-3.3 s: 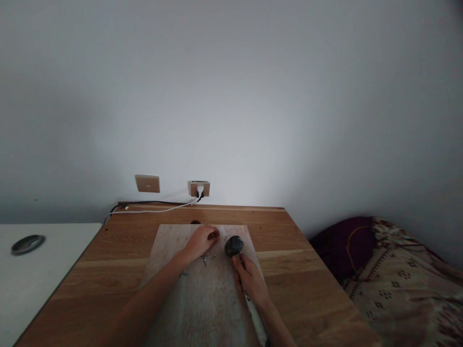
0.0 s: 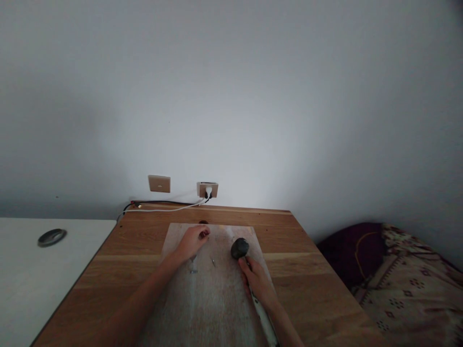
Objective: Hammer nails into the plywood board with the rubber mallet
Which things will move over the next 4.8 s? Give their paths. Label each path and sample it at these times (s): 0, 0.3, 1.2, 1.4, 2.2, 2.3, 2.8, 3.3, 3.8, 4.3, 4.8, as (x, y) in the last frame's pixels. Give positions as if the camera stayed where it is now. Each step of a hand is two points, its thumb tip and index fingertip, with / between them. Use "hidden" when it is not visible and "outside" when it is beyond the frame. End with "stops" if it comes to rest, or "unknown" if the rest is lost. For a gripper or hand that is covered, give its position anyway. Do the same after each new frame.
rubber mallet with black head and white handle: (251, 286) (246, 285) (240, 287) (247, 297) (248, 300) (249, 300) (249, 299) (225, 275) (221, 276) (228, 291) (227, 291)
left hand: (205, 238)/(209, 237) (207, 239)/(211, 238) (214, 266)/(218, 263) (216, 265)/(221, 262) (202, 238)/(207, 236) (201, 238)/(205, 236) (201, 238)/(205, 238) (200, 239)/(205, 230) (191, 260)/(199, 261) (193, 240)/(198, 239) (193, 239)/(197, 238)
right hand: (239, 257)/(241, 271) (233, 255)/(236, 268) (226, 254)/(228, 265) (233, 264)/(235, 277) (237, 265)/(238, 279) (237, 265)/(238, 279) (238, 266)/(237, 279) (210, 241)/(212, 251) (205, 243)/(208, 254) (216, 258)/(218, 270) (215, 258)/(218, 270)

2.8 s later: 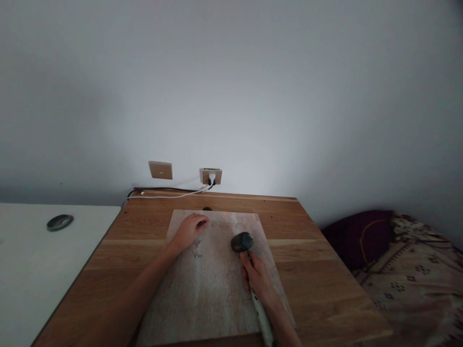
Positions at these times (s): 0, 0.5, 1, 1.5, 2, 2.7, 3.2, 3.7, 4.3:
rubber mallet with black head and white handle: (252, 282) (228, 260) (224, 261) (231, 275) (230, 275) (220, 260) (215, 259) (225, 274) (227, 275)
left hand: (204, 224)/(208, 224) (203, 226)/(208, 217) (194, 245)/(203, 246) (196, 226)/(201, 226) (196, 225)/(200, 225) (197, 225)/(203, 216) (194, 226)/(199, 213) (194, 261)/(197, 260) (188, 226)/(191, 230)
right hand: (241, 252)/(240, 263) (213, 227)/(215, 237) (208, 230)/(212, 240) (219, 244)/(221, 255) (219, 244)/(221, 255) (207, 226)/(209, 236) (200, 225)/(203, 235) (213, 243)/(216, 255) (215, 244)/(218, 256)

